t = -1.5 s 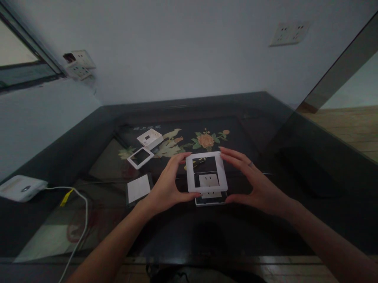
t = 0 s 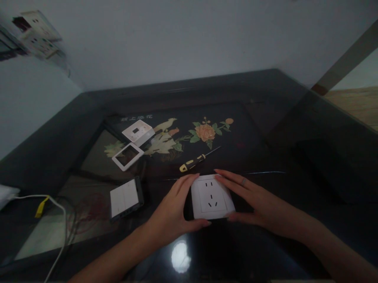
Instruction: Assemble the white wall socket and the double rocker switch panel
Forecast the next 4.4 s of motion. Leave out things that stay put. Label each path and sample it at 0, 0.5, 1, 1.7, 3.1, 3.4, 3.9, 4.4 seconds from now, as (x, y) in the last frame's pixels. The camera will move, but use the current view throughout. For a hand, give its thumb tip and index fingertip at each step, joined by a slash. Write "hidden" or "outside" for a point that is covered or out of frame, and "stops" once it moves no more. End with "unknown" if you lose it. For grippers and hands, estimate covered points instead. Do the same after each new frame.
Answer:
white socket cover frame: (212, 197) (213, 197) (214, 197) (214, 197) (234, 170) (251, 136) (251, 129) (263, 134)
white wall socket with back box: (211, 197) (211, 197) (211, 197) (211, 197) (235, 173) (252, 140) (251, 132) (264, 136)
left hand: (204, 222)/(199, 176) (207, 225)/(205, 177) (206, 222)/(206, 178) (203, 219)/(206, 178) (230, 191)/(224, 159) (258, 141)/(253, 128) unknown
right hand: (227, 218)/(214, 178) (228, 217)/(213, 177) (230, 218)/(215, 178) (229, 216)/(214, 179) (252, 173)/(244, 158) (264, 131)/(260, 128) (265, 130)/(263, 124) (273, 132)/(275, 116)

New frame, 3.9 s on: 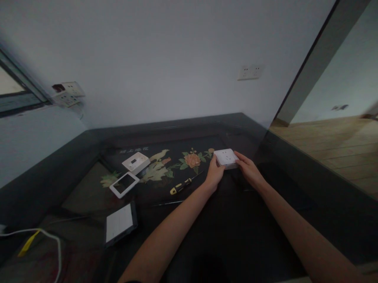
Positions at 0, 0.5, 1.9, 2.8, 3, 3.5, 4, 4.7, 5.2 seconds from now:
white square mounting box: (136, 163) (136, 163) (134, 163) (192, 200) (196, 207) (199, 216) (197, 217) (193, 222) (193, 222)
right hand: (234, 157)/(233, 153) (236, 158)/(237, 147) (133, 157)/(135, 152) (198, 197)/(193, 183) (200, 193)/(194, 188) (201, 197)/(195, 194) (200, 197)/(194, 199) (198, 191)/(192, 191) (133, 235)/(116, 211)

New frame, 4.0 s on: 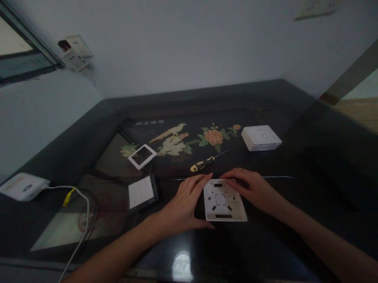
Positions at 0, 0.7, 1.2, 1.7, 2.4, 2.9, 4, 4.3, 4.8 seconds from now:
dark gray double switch module: (143, 193) (143, 193) (143, 193) (174, 180) (218, 202) stops
white rocker cap: (146, 189) (146, 189) (148, 189) (180, 176) (225, 202) stops
white rocker cap: (135, 194) (135, 194) (136, 194) (164, 179) (211, 198) (211, 198) (209, 197) (210, 199) (209, 202)
yellow and black screwdriver: (206, 163) (206, 163) (206, 163) (206, 163) (206, 163) (206, 163) (212, 155) (309, 176) (293, 201)
left hand: (213, 232)/(213, 174) (176, 213)/(182, 181) (138, 211)/(132, 182) (167, 201)/(164, 165) (206, 220)/(214, 178) (205, 217)/(214, 180) (209, 215)/(214, 177) (216, 216)/(222, 185) (218, 216)/(225, 185)
right hand: (227, 180)/(220, 181) (228, 174)/(219, 172) (154, 207)/(136, 183) (186, 196)/(169, 166) (229, 220)/(225, 189) (228, 227)/(223, 190) (221, 157)/(210, 152) (298, 177)/(337, 153) (292, 198)/(320, 191)

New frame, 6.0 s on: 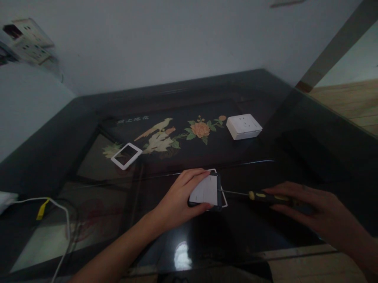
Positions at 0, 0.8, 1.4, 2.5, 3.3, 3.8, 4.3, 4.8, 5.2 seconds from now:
white rocker cap: (211, 190) (211, 190) (209, 180) (202, 147) stops
yellow and black screwdriver: (269, 198) (263, 203) (255, 191) (262, 181) (249, 154) (237, 159) (230, 160) (230, 161) (226, 160)
left hand: (208, 205)/(211, 174) (210, 204)/(211, 175) (210, 206)/(214, 175) (208, 152)/(203, 142) (199, 205)/(202, 170) (198, 205)/(202, 171) stops
right hand: (275, 207)/(265, 192) (268, 207)/(257, 197) (257, 192)/(248, 186) (266, 184)/(255, 176) (255, 139)/(257, 134) (244, 152)/(248, 146) (234, 148)/(237, 148) (233, 148)/(236, 148) (227, 147)/(229, 147)

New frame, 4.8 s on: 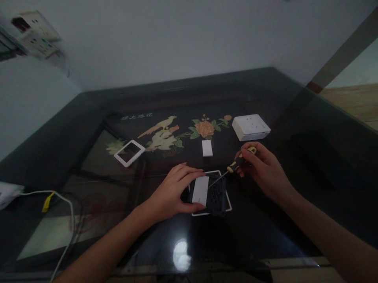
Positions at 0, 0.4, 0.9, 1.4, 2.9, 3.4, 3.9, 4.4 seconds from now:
dark gray double switch module: (208, 194) (207, 193) (208, 193) (207, 193) (208, 193) (209, 191) (210, 190) (232, 166)
white rocker cap: (200, 191) (200, 190) (200, 190) (189, 158) (194, 147) stops
yellow and black screwdriver: (236, 164) (232, 162) (231, 167) (243, 162) (220, 163) (215, 163) stops
left hand: (203, 207)/(206, 175) (203, 207)/(206, 174) (203, 206)/(205, 174) (193, 163)/(191, 151) (196, 210)/(203, 168) (198, 209)/(203, 168) (205, 214)/(201, 166) (194, 188)/(192, 155)
right hand: (240, 149)/(243, 150) (233, 148)/(236, 148) (232, 153)/(235, 154) (247, 148)/(248, 145) (227, 171)/(222, 166) (220, 212)/(213, 181) (224, 208)/(220, 183) (242, 188)/(251, 165)

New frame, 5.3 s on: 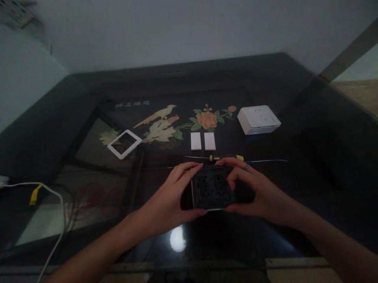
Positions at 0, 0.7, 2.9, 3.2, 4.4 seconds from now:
left hand: (201, 210)/(207, 168) (198, 209)/(208, 170) (190, 174)/(198, 170) (188, 172)/(195, 167) (203, 212)/(205, 167)
right hand: (226, 207)/(233, 192) (228, 210)/(226, 189) (134, 137)/(136, 129) (139, 140)/(139, 132) (237, 179)/(230, 178)

